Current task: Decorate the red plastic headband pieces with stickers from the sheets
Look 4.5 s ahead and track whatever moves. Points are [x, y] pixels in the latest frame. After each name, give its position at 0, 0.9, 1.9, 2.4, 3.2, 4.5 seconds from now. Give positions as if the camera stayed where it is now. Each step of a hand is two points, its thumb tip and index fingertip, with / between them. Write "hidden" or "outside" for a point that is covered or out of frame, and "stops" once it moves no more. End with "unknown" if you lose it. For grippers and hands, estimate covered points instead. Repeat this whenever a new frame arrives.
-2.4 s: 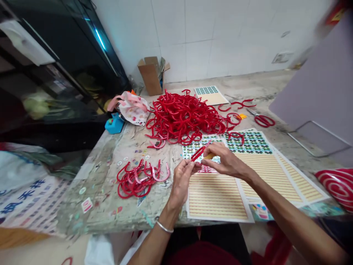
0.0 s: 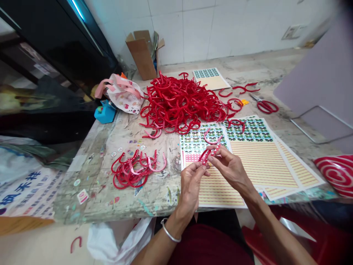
red plastic headband: [205, 155] [207, 155] [207, 156] [207, 158] [207, 159] [209, 166]
red dotted sticker strip: [216, 146] [216, 147] [234, 145] [224, 151] [229, 145] [211, 165]
left hand: [206, 166]/[209, 167] [205, 164]/[209, 167] [207, 166]/[210, 173] [208, 168]/[212, 172] [212, 171]/[213, 175] [208, 173]/[213, 177]
right hand: [210, 158]/[209, 159] [207, 160]/[209, 162] [215, 155]/[211, 154] [212, 160]/[209, 157] [213, 161]/[211, 160] [207, 170]/[204, 167]

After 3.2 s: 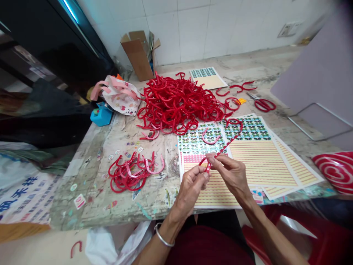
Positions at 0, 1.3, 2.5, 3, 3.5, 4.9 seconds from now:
red plastic headband: [204, 160] [206, 168] [200, 171] [203, 170] [203, 167] hidden
red plastic headband: [210, 143] [210, 143] [210, 143] [210, 143] [210, 143] [202, 148]
red dotted sticker strip: [226, 146] [209, 166] [203, 170] [204, 170] [205, 166] hidden
left hand: [209, 172]/[211, 177] [205, 175]/[211, 179] [206, 176]/[210, 174] [205, 175]/[208, 177] [201, 177]/[203, 177] [185, 156]/[188, 160]
right hand: [211, 162]/[209, 161] [205, 172]/[202, 168] [205, 170]/[200, 164] [207, 165]/[204, 157] [210, 157]/[204, 152] [214, 155]/[211, 160]

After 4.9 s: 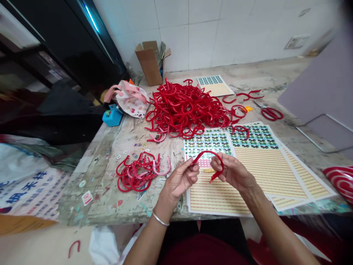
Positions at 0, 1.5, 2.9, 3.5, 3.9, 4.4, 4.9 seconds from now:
red plastic headband: [210, 152] [190, 149] [190, 149] [196, 141] [193, 136] [194, 143] [202, 151]
yellow craft knife: [209, 171] [195, 162] [272, 106] [212, 154] [211, 173] [214, 181] [214, 181]
red dotted sticker strip: hidden [218, 166] [253, 141] [200, 158] [197, 153] [203, 157] [210, 147]
left hand: [193, 160]/[196, 164] [189, 164]/[191, 162] [191, 165]/[192, 164] [194, 155]/[199, 158] [192, 151]/[195, 152] [195, 159]/[196, 158] [204, 164]/[206, 164]
right hand: [222, 160]/[219, 164] [196, 163]/[195, 163] [292, 108]/[291, 111] [206, 157]/[210, 156] [205, 175]/[209, 170] [213, 154]/[213, 155] [208, 153]/[211, 156]

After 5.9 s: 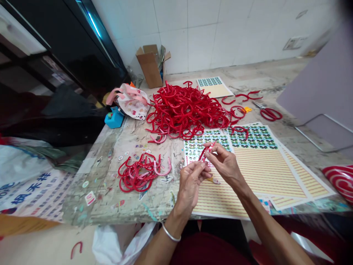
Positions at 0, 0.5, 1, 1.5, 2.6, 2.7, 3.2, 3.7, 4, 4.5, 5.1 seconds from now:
red plastic headband: [203, 153] [202, 154] [204, 155] [206, 157] [204, 160] [204, 159] [206, 163] stops
red dotted sticker strip: [210, 149] [213, 147] [212, 149] [221, 145] [219, 146] [220, 148] [217, 148] [216, 150] [214, 148] [214, 149] [216, 145]
left hand: [206, 163]/[208, 166] [204, 162]/[207, 167] [208, 162]/[211, 167] [209, 165]/[213, 170] [209, 171]/[212, 177] [211, 169]/[214, 178] [208, 173]/[214, 176] [201, 171]/[210, 179] [207, 177]/[213, 176] [201, 176]/[205, 182] [203, 177]/[209, 179]
right hand: [207, 154]/[209, 157] [206, 157]/[207, 157] [207, 160]/[206, 153] [216, 152]/[216, 152] [210, 161]/[210, 161] [210, 164]/[208, 162] [211, 159]/[210, 159] [209, 161]/[207, 161] [209, 157]/[207, 159] [209, 161]/[209, 163] [211, 157]/[211, 159]

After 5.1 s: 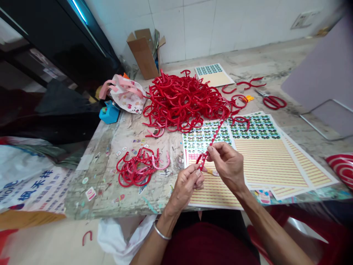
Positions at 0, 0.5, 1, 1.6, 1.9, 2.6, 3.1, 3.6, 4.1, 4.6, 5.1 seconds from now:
red plastic headband: [201, 158] [201, 157] [200, 157] [202, 158] [202, 158] [202, 158] [203, 164] [204, 160] [204, 159] [206, 166] [207, 162]
red dotted sticker strip: [215, 137] [216, 139] [218, 141] [220, 140] [218, 139] [214, 141] [213, 144] [213, 151] [211, 156] [209, 155] [207, 159]
left hand: [201, 171]/[207, 172] [201, 168]/[204, 172] [201, 165]/[204, 170] [202, 168]/[207, 170] [202, 169]/[206, 173] [200, 168]/[203, 177] [202, 167]/[210, 174] [205, 168]/[207, 177] [205, 169]/[209, 177] [205, 177]/[211, 182] [207, 180]/[213, 184]
right hand: [210, 150]/[209, 152] [210, 151]/[210, 153] [209, 154]/[210, 155] [214, 148]/[214, 151] [212, 149]/[212, 152] [207, 152]/[207, 153] [207, 155]/[207, 154] [208, 159]/[207, 156] [207, 168]/[204, 162] [206, 169]/[205, 154] [206, 171]/[207, 152]

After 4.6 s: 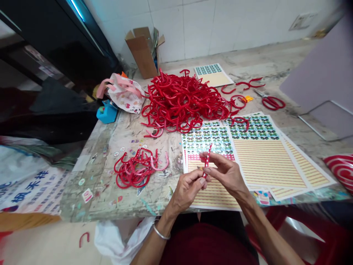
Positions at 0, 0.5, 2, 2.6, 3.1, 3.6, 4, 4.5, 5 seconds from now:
red plastic headband: hidden hidden [200, 121] [205, 148] [210, 153] [207, 165] [182, 145] [187, 142] [186, 142]
red plastic headband: hidden hidden hidden [170, 148] [163, 158] [154, 161] stops
pinkish decorated headband: [160, 169] [160, 169] [144, 161] hidden hidden hidden hidden hidden hidden
yellow craft knife: [208, 172] [208, 172] [208, 172] [208, 172] [208, 172] [208, 172] [203, 172] [196, 160] [194, 158]
left hand: [204, 179]/[210, 184] [207, 181]/[212, 185] [150, 167]/[154, 155] [160, 159]/[162, 159] [162, 163]/[164, 161] [194, 175]/[199, 174] [181, 163]/[183, 163] [187, 158]/[188, 159] [186, 158]/[187, 159]
right hand: [206, 170]/[205, 155] [205, 172]/[206, 153] [200, 124]/[197, 124] [206, 142]/[202, 146] [211, 147]/[206, 148] [207, 153]/[204, 156] [203, 169]/[202, 170] [197, 157]/[197, 159] [192, 158]/[194, 159]

